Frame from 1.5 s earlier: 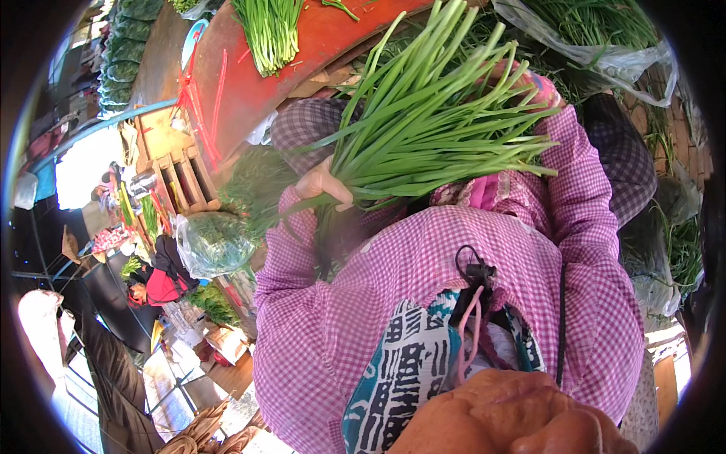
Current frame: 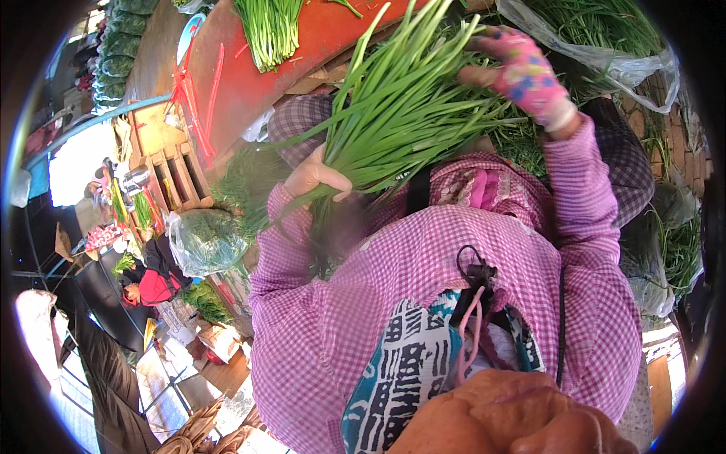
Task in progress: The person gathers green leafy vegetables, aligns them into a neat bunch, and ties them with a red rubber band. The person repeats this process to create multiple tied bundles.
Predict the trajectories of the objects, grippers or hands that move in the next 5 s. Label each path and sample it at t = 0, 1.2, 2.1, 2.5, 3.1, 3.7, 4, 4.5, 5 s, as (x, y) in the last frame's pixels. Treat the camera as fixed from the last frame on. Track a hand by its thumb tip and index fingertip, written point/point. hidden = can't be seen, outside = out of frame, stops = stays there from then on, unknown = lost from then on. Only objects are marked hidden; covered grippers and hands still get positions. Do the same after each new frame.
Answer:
bunch of green garlic chives: (397, 116) (399, 121) (377, 101) (371, 97) (373, 105) (368, 107) (369, 104) (367, 92) (433, 94)
left hand: (347, 186)/(368, 141) (347, 184)/(368, 137) (337, 167)/(361, 120) (333, 159)/(365, 130) (337, 169)/(368, 134) (329, 175)/(363, 139) (328, 171)/(363, 143) (335, 174)/(365, 133) (386, 176)/(391, 120)
right hand: (471, 75)/(471, 44) (498, 51)/(488, 36) (519, 55)/(505, 39) (497, 64)/(483, 53) (464, 77)/(464, 72) (518, 48)/(525, 44) (471, 74)/(460, 64) (511, 54)/(448, 41) (493, 24)/(467, 13)

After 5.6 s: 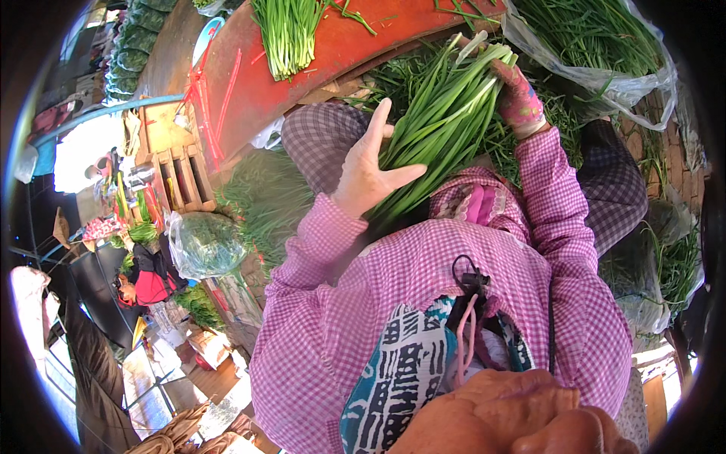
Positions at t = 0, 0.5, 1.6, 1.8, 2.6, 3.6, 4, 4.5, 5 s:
bunch of green garlic chives: (437, 127) (439, 142) outside outside (428, 23) (434, 35) (430, 16) (420, 12) (441, 35)
left hand: (419, 173)/(386, 105) (460, 128)/(440, 89) (454, 52)/outside outside (397, 29)/(452, 20) (377, 33)/(447, 16) (402, 33)/(450, 34) (409, 50)/(443, 26) (388, 36)/(453, 29)

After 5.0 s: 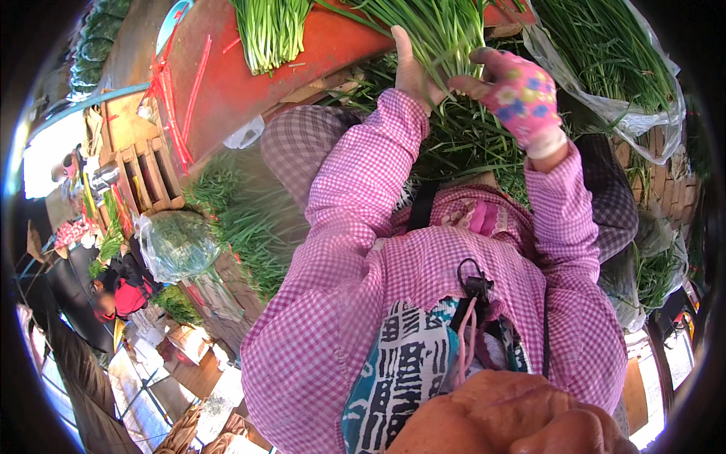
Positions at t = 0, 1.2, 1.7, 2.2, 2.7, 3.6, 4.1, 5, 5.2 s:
bunch of green garlic chives: (442, 32) (438, 25) (436, 30) (439, 32) (439, 33) (435, 26) (425, 24) stops
left hand: (387, 29)/(454, 25) (442, 46)/(456, 45) (413, 30)/(461, 25) (416, 40)/(455, 36) (429, 40)/(460, 38) (427, 42)/(454, 42) (410, 26)/(448, 21) (443, 45)/(454, 48) (440, 42)/(453, 43)
right hand: (457, 80)/(475, 63) (455, 54)/(455, 48) (509, 136)/(505, 129) (472, 64)/(469, 60) (472, 56)/(472, 53) (449, 38)/(454, 38) (500, 163)/(498, 154) (463, 37)/(464, 27) (470, 49)/(471, 38)

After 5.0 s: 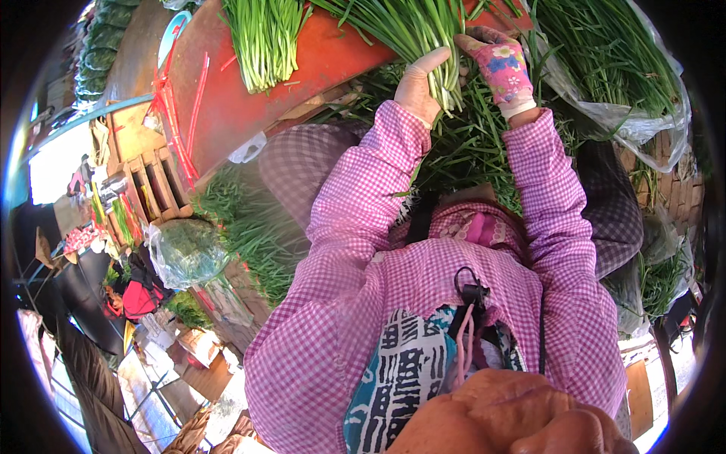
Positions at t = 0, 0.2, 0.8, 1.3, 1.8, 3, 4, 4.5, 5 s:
bunch of green garlic chives: (417, 28) (418, 32) (430, 39) (427, 36) (412, 28) (423, 41) (392, 9) (245, 45) (228, 82)
left hand: (439, 50)/(451, 52) (436, 47)/(450, 47) (439, 49)/(466, 43) (409, 47)/(437, 39) (416, 53)/(441, 43) (443, 99)/(446, 78) (396, 6)/outside (255, 67)/(278, 34) (190, 98)/(202, 40)
right hand: (459, 40)/(461, 30) (465, 54)/(466, 41) (489, 103)/(487, 84) (459, 61)/(466, 45) (431, 40)/(439, 30) (479, 31)/(441, 28) (397, 9)/outside (253, 61)/outside (415, 42)/(412, 4)

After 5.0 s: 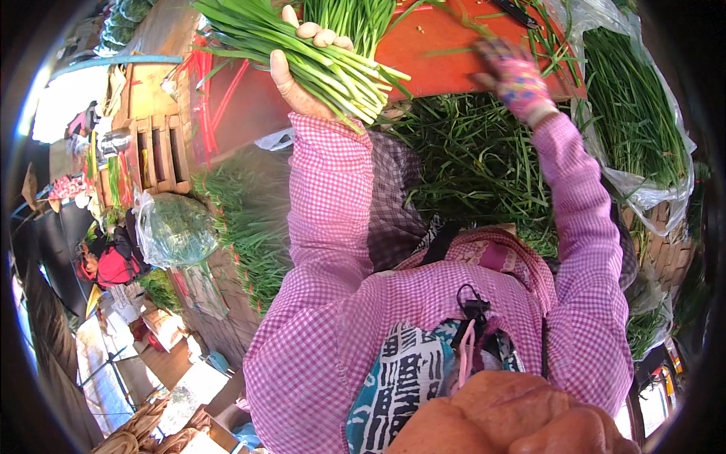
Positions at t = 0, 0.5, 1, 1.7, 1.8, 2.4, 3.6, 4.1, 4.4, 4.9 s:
bunch of green garlic chives: (306, 59) (328, 51) (359, 50) (494, 37) (497, 37) (475, 50) (421, 33) (430, 37) (433, 37) (442, 53)
left hand: (264, 60)/(291, 7) (293, 45)/(323, 1) (335, 28)/(366, 10) (504, 57)/(512, 12) (498, 43)/outside (442, 6)/outside outside outside outside (391, 1)/outside
right hand: (472, 76)/(477, 42) (519, 27)/(520, 26) (545, 168)/(548, 167) outside outside outside (544, 118)/(547, 114) (480, 61)/(482, 51) (485, 62)/(486, 53) (506, 76)/(504, 71)

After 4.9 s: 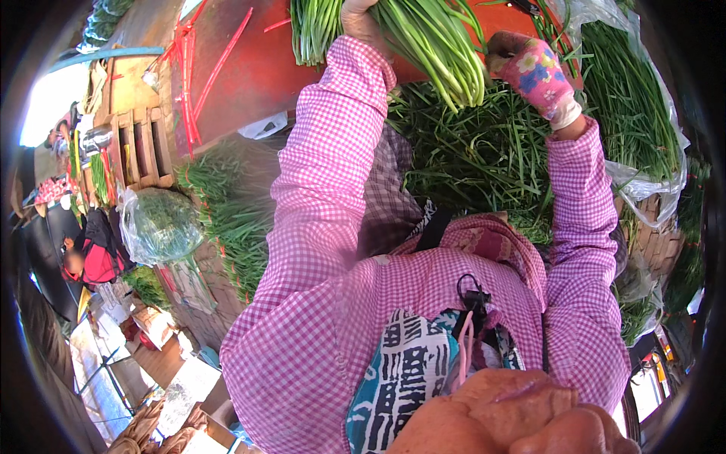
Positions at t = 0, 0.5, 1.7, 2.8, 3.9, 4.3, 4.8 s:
bunch of green garlic chives: (422, 34) (415, 23) (354, 27) (368, 18) (351, 27) stops
right hand: (489, 57)/(487, 53) (507, 130)/(517, 119) outside outside (350, 22)/(364, 14) (346, 18)/(354, 13) (339, 20)/(362, 10)

